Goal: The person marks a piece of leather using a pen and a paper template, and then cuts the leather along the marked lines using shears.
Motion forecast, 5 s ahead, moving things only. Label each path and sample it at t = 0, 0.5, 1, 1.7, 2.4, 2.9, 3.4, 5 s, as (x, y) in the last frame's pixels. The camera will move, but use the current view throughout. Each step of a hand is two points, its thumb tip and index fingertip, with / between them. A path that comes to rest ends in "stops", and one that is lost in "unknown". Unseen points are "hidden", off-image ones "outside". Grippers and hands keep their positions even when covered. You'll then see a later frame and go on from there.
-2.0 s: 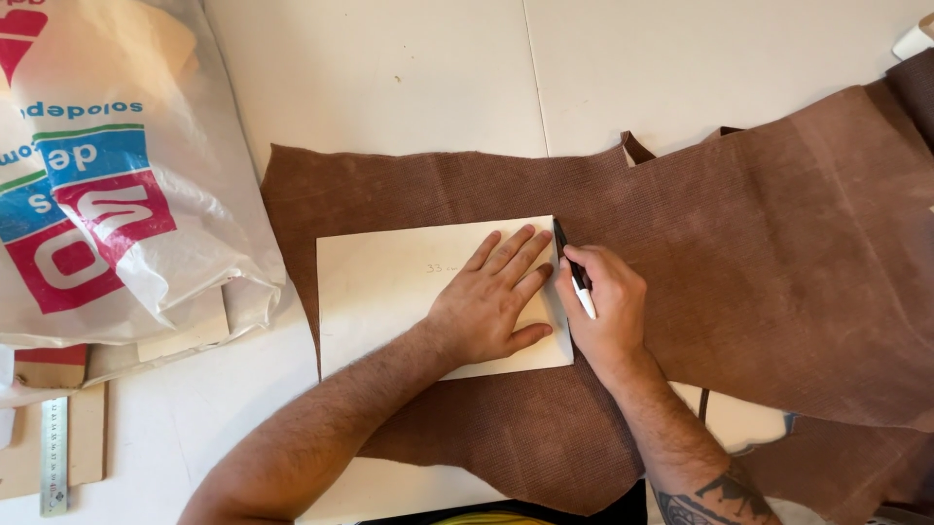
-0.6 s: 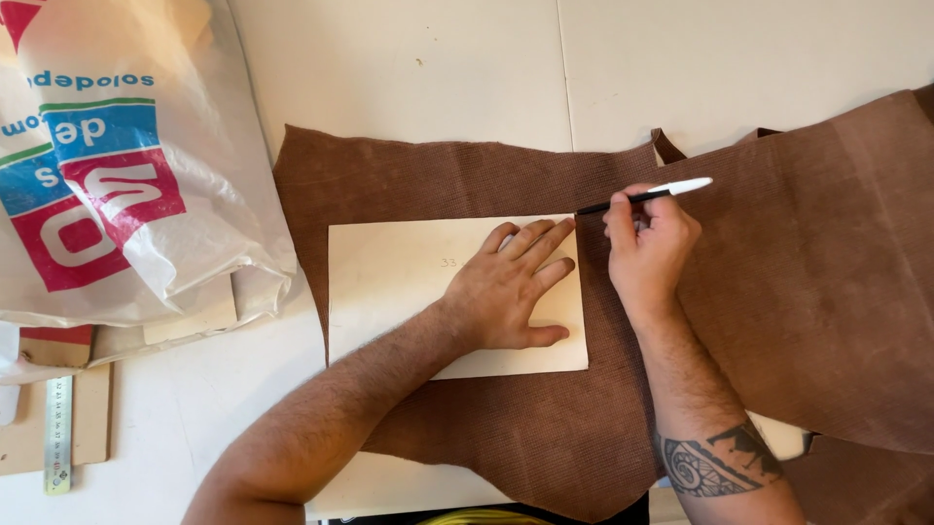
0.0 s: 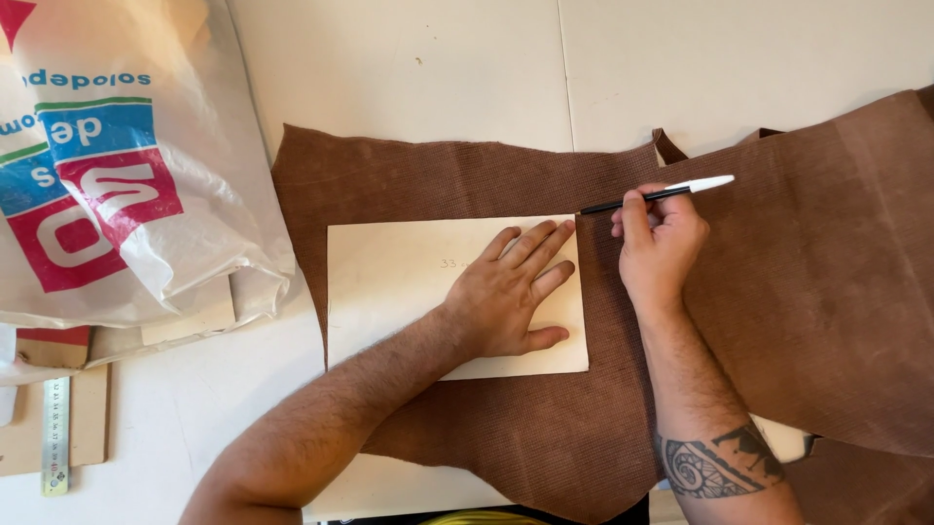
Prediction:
black pen with white cap: (655, 194) (656, 193) (656, 199) (613, 207) (663, 173) (558, 265) stops
rectangular paper template: (455, 298) (455, 298) (455, 298) (455, 298) (455, 298) (460, 305) (460, 303) outside
large brown leather piece: (684, 270) (684, 270) (684, 270) (684, 270) (684, 270) (684, 270) (673, 288) (594, 353)
left hand: (564, 336)/(562, 272) (564, 337)/(562, 271) (564, 333)/(564, 271) (565, 334)/(564, 269) (545, 320)/(526, 217) (447, 426)/(407, 290) (442, 399)/(390, 303) (384, 456)/(357, 379)
right hand: (631, 193)/(628, 196) (633, 193)/(629, 195) (634, 197)/(629, 199) (591, 205)/(586, 206) (631, 186)/(633, 181) (558, 287)/(587, 243) (496, 312)/(532, 229) outside

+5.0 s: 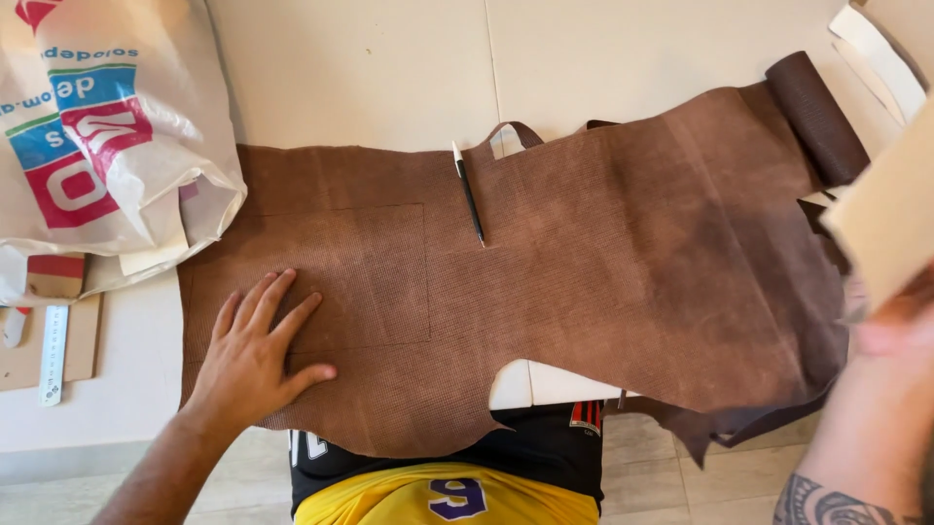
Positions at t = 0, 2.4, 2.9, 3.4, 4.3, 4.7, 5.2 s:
black pen with white cap: (468, 194) (468, 194) (468, 194) (468, 194) (468, 194) (468, 194) (414, 26)
rectangular paper template: (890, 211) hidden hidden (741, 228) (496, 284) (455, 282) (460, 280)
large brown leather piece: (525, 262) (521, 220) (521, 220) (521, 220) (438, 249) (423, 243) (423, 243)
white printed plastic bag: (99, 114) (14, 123) outside outside outside stops
left hand: (337, 365)/(312, 298) (93, 207)/(95, 177) unknown

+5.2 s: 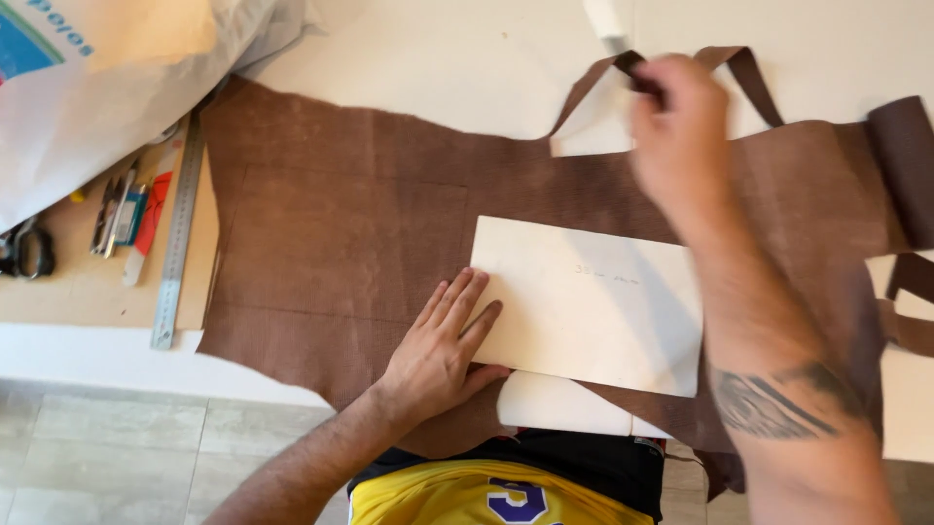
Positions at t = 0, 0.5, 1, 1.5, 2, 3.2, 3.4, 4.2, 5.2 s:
black pen with white cap: (625, 58) (726, 313) (740, 285) (722, 274) (721, 271) (714, 270) (713, 271) (678, 278) (788, 216)
rectangular paper template: (587, 306) (589, 296) (588, 271) (583, 271) (585, 276) (582, 270) stops
left hand: (511, 370)/(498, 304) (518, 360)/(504, 299) (468, 297)/(466, 260) (422, 325)/(440, 319) (442, 342)/(461, 334) (571, 429)/(556, 323) (571, 426)/(555, 323) (595, 327)/(588, 286) (669, 309)/(665, 255)
right hand: (645, 97)/(633, 73) (738, 339)/(712, 319) (712, 295)/(722, 300) (695, 292)/(701, 272) (695, 291)/(700, 271) (698, 292)/(697, 275) (696, 292)/(696, 274) (685, 298)/(690, 270) (757, 202)/(743, 210)

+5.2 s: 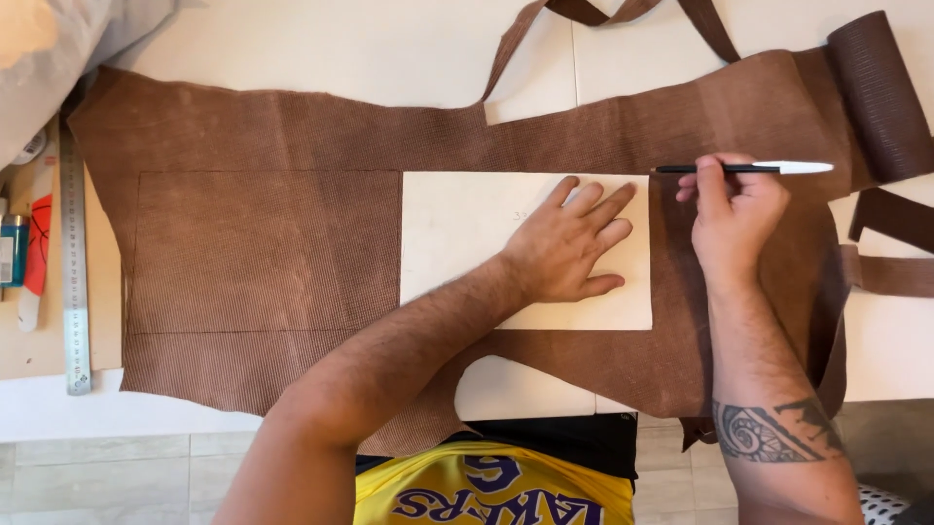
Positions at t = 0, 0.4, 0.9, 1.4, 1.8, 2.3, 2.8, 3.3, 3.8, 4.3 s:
black pen with white cap: (741, 168) (739, 171) (730, 174) (718, 175) (700, 173) (668, 167) (639, 162) (601, 160) (558, 155) (562, 155)
left hand: (621, 284)/(613, 225) (624, 285)/(642, 215) (624, 285)/(641, 214) (623, 284)/(642, 213) (622, 281)/(634, 215) (609, 283)/(620, 213) (594, 265)/(581, 232) (546, 310)/(557, 232) (542, 308)/(551, 231) (503, 298)/(505, 226)
right hand: (706, 157)/(693, 168) (703, 160)/(690, 173) (698, 160)/(686, 172) (683, 163)/(671, 170) (663, 165)/(655, 166) (625, 164)/(624, 162) (600, 159)/(597, 159) (562, 163)/(562, 158) (514, 165)/(515, 163) (521, 158)/(523, 154)

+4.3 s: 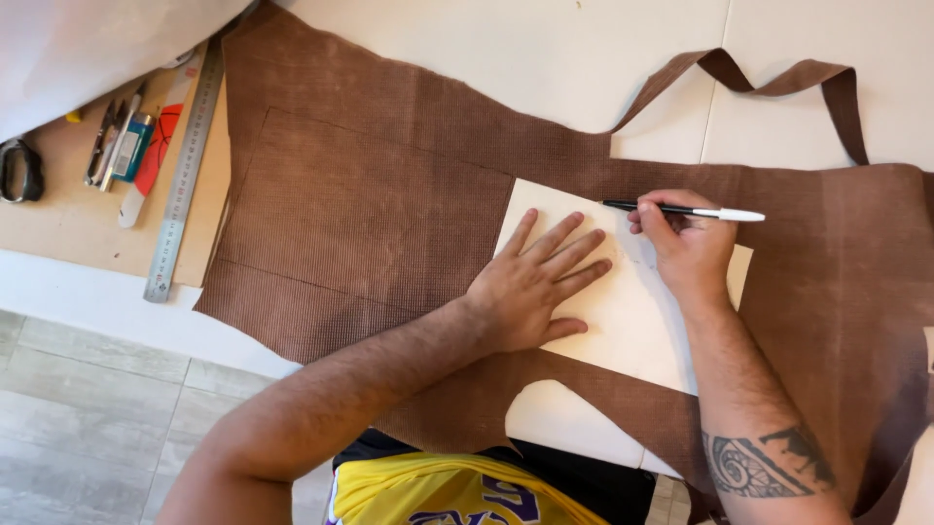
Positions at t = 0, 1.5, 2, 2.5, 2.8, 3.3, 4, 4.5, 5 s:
black pen with white cap: (683, 210) (583, 182) (597, 170) (567, 144) (561, 145) (558, 137) (529, 193) (550, 199) (531, 199)
left hand: (587, 331)/(608, 263) (582, 330)/(602, 263) (582, 331)/(601, 267) (604, 338)/(597, 271) (605, 338)/(597, 271) (607, 336)/(600, 269) (611, 324)/(599, 269) stops
right hand: (639, 201)/(642, 198) (540, 182)/(538, 177) (556, 166)/(556, 157) (539, 150)/(534, 156) (536, 148)/(532, 156) (535, 145)/(529, 154) (505, 207)/(501, 213) (519, 210)/(515, 217) (504, 217)/(501, 220)

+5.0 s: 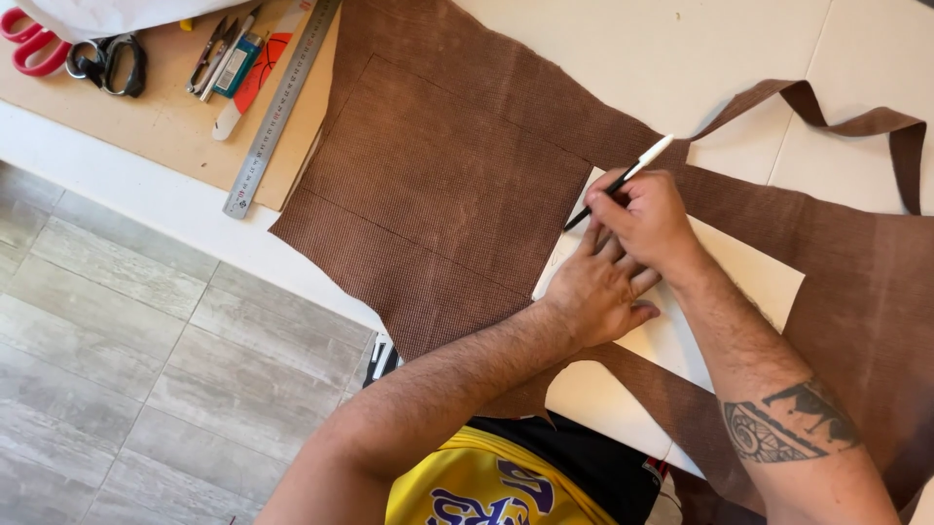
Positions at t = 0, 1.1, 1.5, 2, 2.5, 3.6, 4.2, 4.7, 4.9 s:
black pen with white cap: (619, 182) (581, 236) (612, 227) (702, 345) (676, 362) (608, 345) (685, 347) (640, 331) (648, 336)
left hand: (660, 318)/(657, 266) (637, 299)/(631, 283) (635, 296)/(642, 295) (583, 268)/(636, 267) (551, 310)/(626, 285) (555, 312)/(621, 287) (556, 310)/(621, 286) (558, 311)/(630, 294) (558, 311)/(634, 300)
right hand: (588, 196)/(582, 199) (560, 257)/(558, 260) (574, 238)/(571, 239) (654, 339)/(655, 333) (633, 348)/(639, 346) (577, 332)/(578, 328) (633, 337)/(639, 327) (610, 324)/(608, 317) (616, 329)/(616, 324)

